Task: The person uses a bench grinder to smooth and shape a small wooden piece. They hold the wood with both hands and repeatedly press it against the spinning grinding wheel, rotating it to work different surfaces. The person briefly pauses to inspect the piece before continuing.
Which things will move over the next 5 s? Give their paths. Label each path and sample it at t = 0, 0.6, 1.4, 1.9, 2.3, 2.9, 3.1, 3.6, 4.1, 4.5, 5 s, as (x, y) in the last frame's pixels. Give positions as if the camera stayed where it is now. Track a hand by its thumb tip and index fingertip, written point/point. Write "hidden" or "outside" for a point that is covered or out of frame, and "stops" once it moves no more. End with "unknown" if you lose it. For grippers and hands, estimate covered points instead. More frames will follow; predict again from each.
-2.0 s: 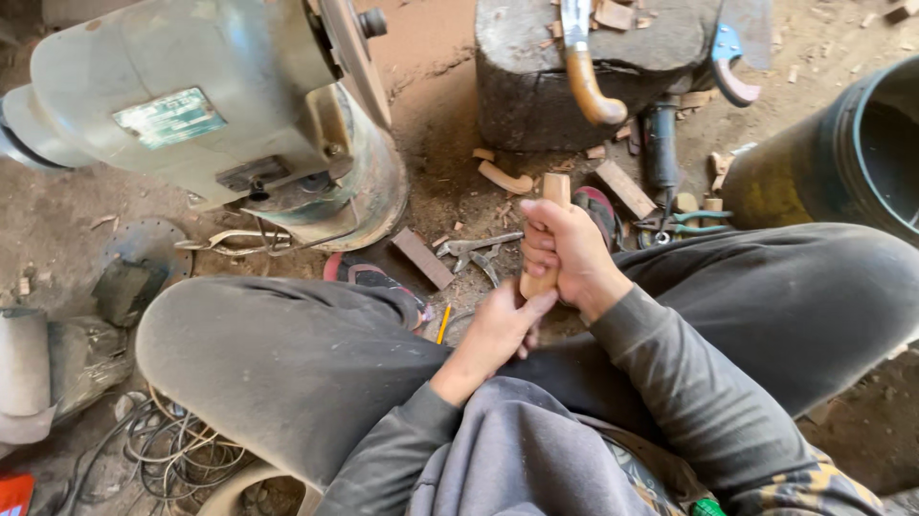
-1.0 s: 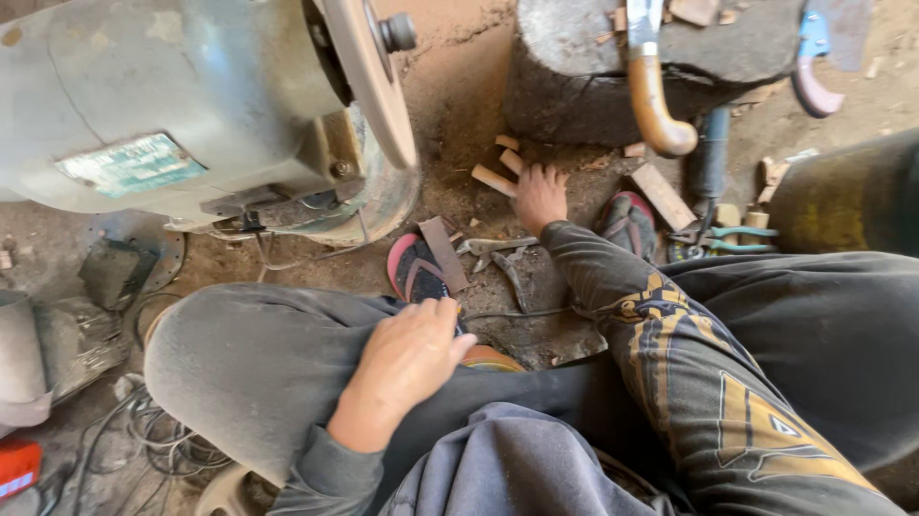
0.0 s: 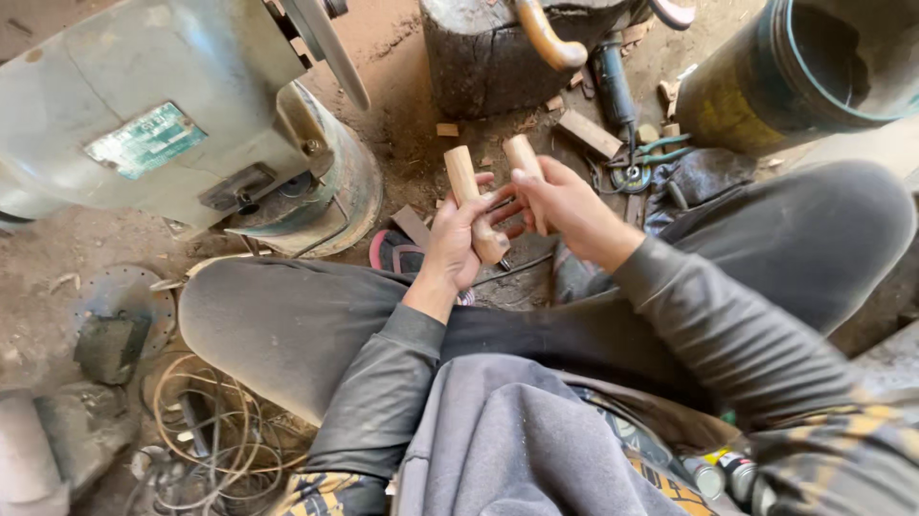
pale reddish wooden handle piece: (527, 175) (519, 185) (524, 200) (514, 178) (529, 190) (504, 189) (500, 172) (484, 190) stops
pale curved wooden handle piece: (470, 198) (492, 170) (508, 180) (509, 173) (523, 187) (499, 186) (496, 168) (446, 199) stops
left hand: (487, 194)/(489, 181) (490, 174)/(495, 174) (516, 198)/(505, 193) (487, 176)/(464, 166) (462, 162)/(450, 154) (86, 223)/(73, 225) (105, 212)/(81, 224) (393, 217)/(386, 207) (501, 249)/(489, 244) (487, 119)/(487, 131) (553, 230)/(572, 247)
right hand: (515, 173)/(505, 172) (516, 211)/(526, 167) (505, 228)/(523, 189) (501, 205)/(517, 186) (525, 202)/(523, 189) (497, 200)/(490, 176) (488, 187)/(485, 170) (651, 85)/(654, 82) (752, 168)/(758, 167) (774, 106)/(789, 109) (584, 232)/(584, 237)

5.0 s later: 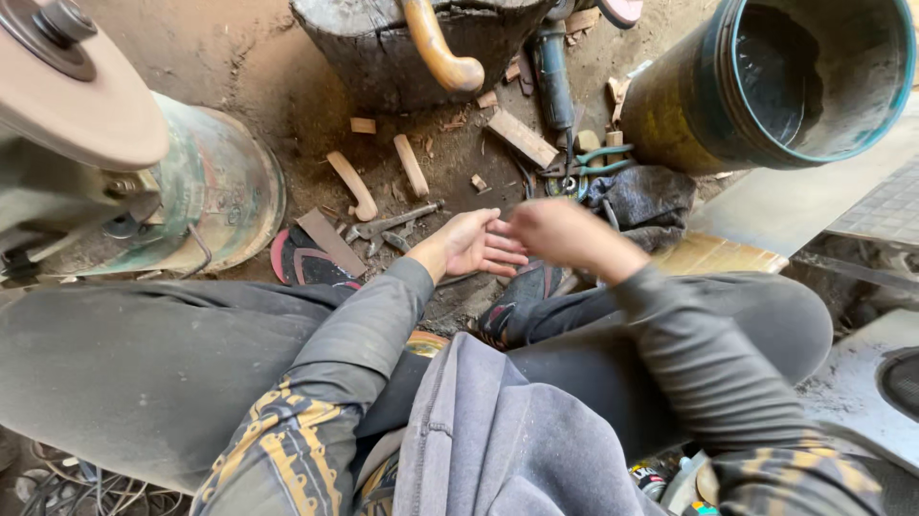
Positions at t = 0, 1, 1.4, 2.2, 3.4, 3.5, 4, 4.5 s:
pale reddish wooden handle piece: (411, 165) (411, 165) (411, 165) (411, 165) (513, 184) (532, 202) (575, 188) (585, 192)
pale curved wooden handle piece: (353, 185) (353, 185) (353, 185) (405, 139) (518, 159) (538, 178) (576, 163) (580, 168)
metal locking pliers: (391, 228) (399, 221) (408, 258) (441, 246) stops
blue-grey rag: (642, 204) (642, 204) (642, 204) (642, 204) (642, 217) (631, 223) (637, 238) (637, 238)
left hand: (495, 213)/(516, 233) (382, 223)/(382, 214) (448, 241)/(447, 240) (436, 158)/(400, 160) (505, 214)/(481, 153) (522, 228)/(514, 168) (570, 221)/(540, 161) (583, 223)/(546, 169)
right hand: (515, 230)/(520, 232) (436, 200)/(468, 189) (474, 179)/(486, 176) (552, 95)/(563, 85) (634, 206)/(652, 167) (618, 238)/(628, 207) (647, 145)/(643, 141) (603, 168)/(637, 155)

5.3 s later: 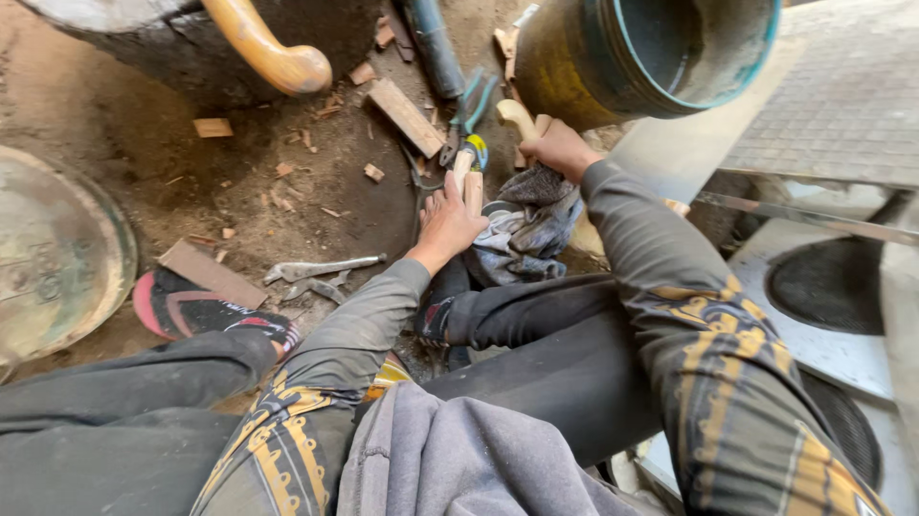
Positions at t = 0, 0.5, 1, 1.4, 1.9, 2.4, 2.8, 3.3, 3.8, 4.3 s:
pale reddish wooden handle piece: (474, 191) (491, 188) (513, 185) stops
pale curved wooden handle piece: (461, 169) (474, 186) (489, 205) stops
yellowish curved wooden handle blank: (517, 119) (521, 164) (396, 184) (409, 150) (400, 168) (410, 174) (393, 152) (399, 200) (377, 313) (377, 313)
thick curved wooden handle blank: (544, 128) (547, 224) (577, 276) (647, 246) (592, 272) (543, 240) (504, 230) (206, 413) outside outside
left hand: (484, 225)/(444, 172) (505, 193)/(521, 153) (359, 205)/(340, 186) (379, 190)/(356, 170) (386, 242)/(371, 242) (388, 271)/(385, 242) (366, 243)/(354, 225) (354, 248)/(330, 207) (199, 315)/(213, 272) (167, 254)/(210, 225)
right hand: (522, 152)/(525, 148) (537, 197)/(544, 180) (574, 281)/(566, 268) (660, 166)/(611, 182) (645, 157)/(582, 158) (577, 148)/(540, 156) (549, 135)/(508, 145) (389, 190)/(356, 123) (94, 204)/(46, 121) (164, 164)/(147, 125)

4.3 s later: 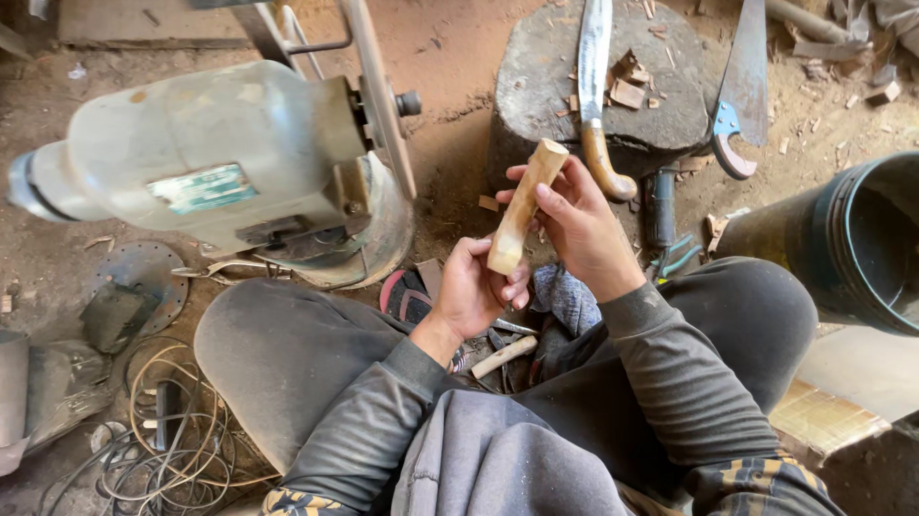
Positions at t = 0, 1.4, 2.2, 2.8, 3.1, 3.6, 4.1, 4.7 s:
yellowish curved wooden handle blank: (504, 355) (504, 355) (504, 355) (504, 355) (480, 374) (445, 242) (478, 176) (489, 190)
thick curved wooden handle blank: (526, 206) (570, 192) (556, 205) (547, 235) (569, 253) stops
left hand: (486, 237)/(528, 234) (507, 220)/(553, 257) (503, 236)/(513, 228) (505, 238)/(496, 217) (493, 295)/(481, 300) (255, 261)/(249, 283) (348, 293)/(333, 318) (505, 250)/(515, 247)
right hand: (546, 191)/(537, 166) (595, 168)/(581, 146) (563, 186)/(559, 151) (562, 267)/(562, 247) (495, 364)/(485, 347) (453, 255)/(459, 254) (484, 159)/(480, 142) (492, 159)/(488, 108)

